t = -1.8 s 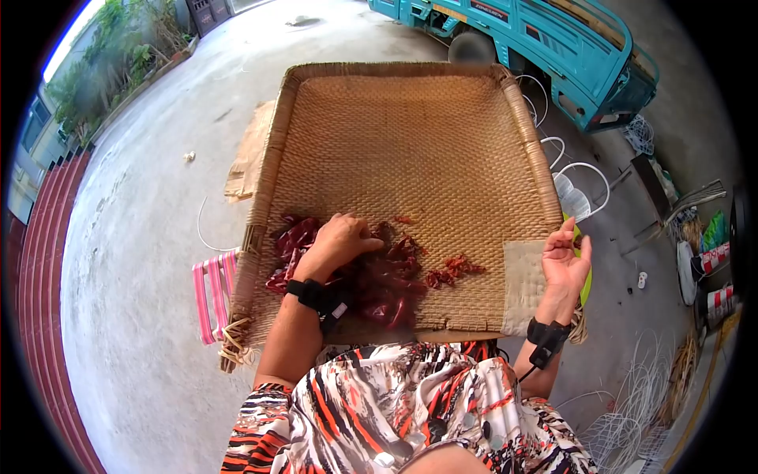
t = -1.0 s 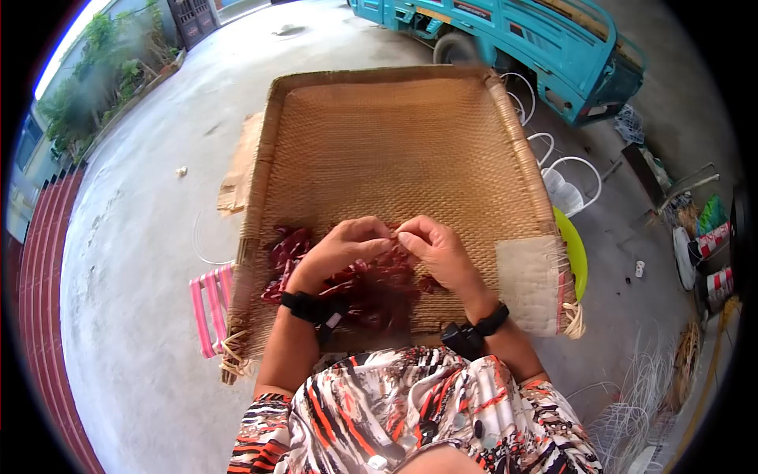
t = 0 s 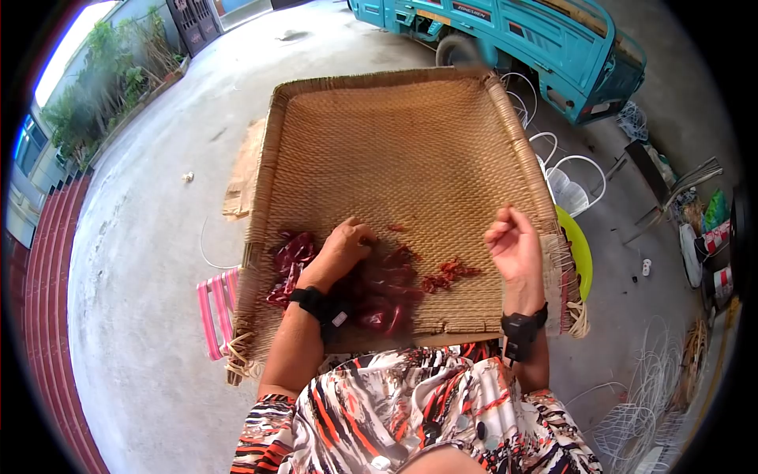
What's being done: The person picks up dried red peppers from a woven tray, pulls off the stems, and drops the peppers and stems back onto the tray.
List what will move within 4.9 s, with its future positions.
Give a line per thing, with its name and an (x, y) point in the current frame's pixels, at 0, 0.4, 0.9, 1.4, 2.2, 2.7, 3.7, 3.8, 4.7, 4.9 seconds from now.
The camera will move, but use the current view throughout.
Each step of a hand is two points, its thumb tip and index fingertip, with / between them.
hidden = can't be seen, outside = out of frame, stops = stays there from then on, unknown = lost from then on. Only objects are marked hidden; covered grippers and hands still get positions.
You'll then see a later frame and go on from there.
small thin dried red pepper: hidden (392, 237) (407, 228) hidden hidden hidden hidden hidden hidden hidden
small dark dried pepper: hidden hidden hidden hidden (393, 242) (402, 257) hidden hidden hidden hidden
bunch of small orange-red dried peppers: (456, 270) (456, 270) (456, 270) (456, 270) (456, 270) (456, 270) (456, 270) (454, 267) (403, 225) (404, 228)
left hand: (370, 250)/(371, 240) (384, 245)/(381, 235) (391, 249)/(388, 240) (384, 263)/(380, 248) (391, 252)/(388, 241) (393, 256)/(396, 249) (398, 270)/(403, 258) (398, 269)/(402, 257) (403, 254)/(410, 253) (397, 255)/(404, 247)
right hand: (512, 208)/(508, 204) (400, 238)/(401, 234) (425, 226)/(425, 222) (573, 208)/(566, 204) (399, 246)/(398, 239) (404, 240)/(401, 238) (464, 262)/(462, 243) (463, 270)/(458, 251) (408, 221)/(402, 215) (409, 227)/(404, 222)

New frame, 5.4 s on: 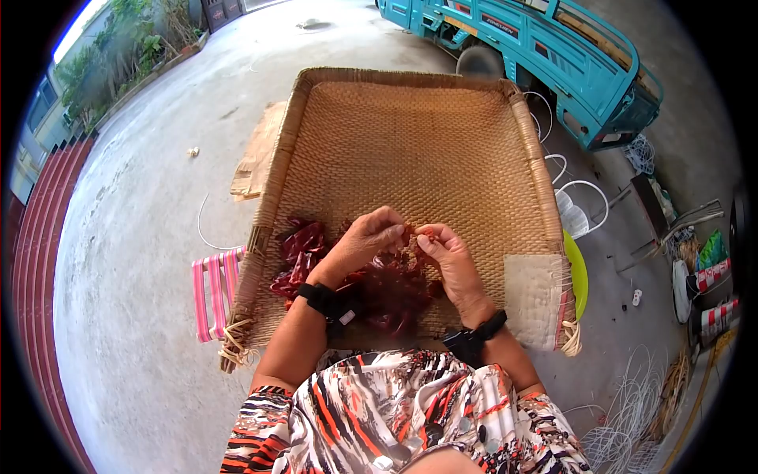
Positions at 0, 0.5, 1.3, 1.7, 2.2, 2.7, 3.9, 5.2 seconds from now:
bunch of small orange-red dried peppers: (411, 235) (415, 238) (415, 237) (555, 216) hidden hidden hidden hidden
dried red pepper pieces: (439, 288) (439, 288) (439, 288) (439, 288) (439, 288) (444, 268) hidden hidden
left hand: (403, 227)/(404, 232) (408, 235)/(405, 238) (410, 242)/(410, 243) (406, 244)/(406, 242) (399, 253)/(399, 243) (399, 255)/(400, 248) (389, 236)/(384, 227) (401, 223)/(398, 228)
right hand: (422, 236)/(420, 231) (417, 238)/(415, 239) (421, 247)/(417, 240) (561, 218)/(560, 216) (517, 240)/(523, 229) (439, 277)/(436, 265) (564, 233)/(573, 225) (420, 248)/(418, 243)

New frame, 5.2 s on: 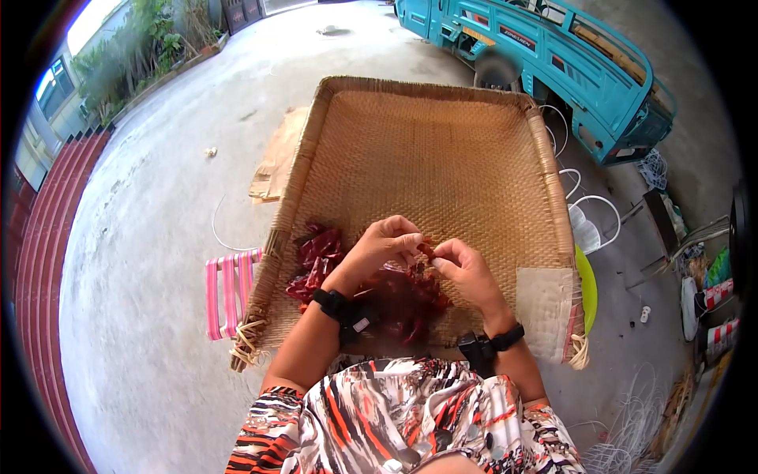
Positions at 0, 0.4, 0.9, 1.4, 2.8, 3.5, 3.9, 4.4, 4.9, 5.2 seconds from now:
small dried red pepper: (426, 250) (578, 226) hidden hidden hidden hidden hidden hidden hidden hidden
small dried red pepper: hidden hidden (377, 210) (432, 247) hidden hidden hidden hidden hidden hidden
long dark red dried pepper: hidden hidden hidden hidden hidden (404, 230) (419, 239) (561, 208) hidden hidden
wrinkled dried red pepper: hidden hidden hidden hidden hidden hidden hidden hidden (378, 227) (411, 238)
left hand: (418, 234)/(415, 239) (346, 227)/(342, 217) (382, 218)/(377, 213) (425, 251)/(422, 244) (335, 240)/(335, 233) (404, 230)/(407, 218) (402, 225)/(404, 228) (362, 249)/(351, 240) (382, 237)/(379, 232) (405, 239)/(402, 216)
right hand: (436, 259)/(434, 254) (574, 231)/(570, 225) (545, 231)/(538, 225) (445, 240)/(440, 241) (584, 245)/(577, 237) (408, 252)/(405, 245) (422, 247)/(420, 240) (559, 224)/(553, 213) (566, 233)/(558, 226) (421, 247)/(420, 237)

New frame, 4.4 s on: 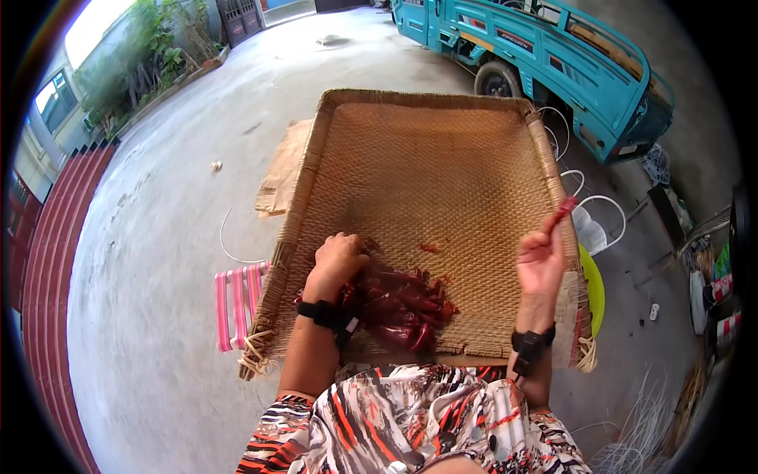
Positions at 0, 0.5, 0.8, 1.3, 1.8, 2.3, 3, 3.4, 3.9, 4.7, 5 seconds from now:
wrinkled dried red pepper: hidden (382, 237) (414, 247) (480, 220) hidden hidden hidden hidden hidden hidden hidden
broad dried red pepper: hidden hidden hidden hidden hidden (417, 260) (524, 212) hidden hidden hidden hidden
large dark red dried pepper: hidden hidden hidden hidden hidden hidden hidden hidden (433, 264) (593, 249) hidden
left hand: (368, 259)/(356, 250) (386, 247)/(383, 242) (408, 248)/(404, 226) (369, 234)/(358, 224) (351, 261)/(344, 254) (415, 252)/(416, 246) (396, 230)/(395, 226) (398, 266)/(391, 254) (423, 256)/(423, 259) (386, 289)/(388, 274) (395, 294)/(400, 275)
right hand: (561, 227)/(555, 216) (568, 236)/(559, 229) (424, 256)/(423, 246) (482, 229)/(479, 224) (601, 250)/(591, 241) (442, 256)/(442, 244) (520, 230)/(509, 229) (551, 237)/(543, 231) (452, 262)/(445, 260) (591, 252)/(581, 242) (542, 237)/(534, 232)

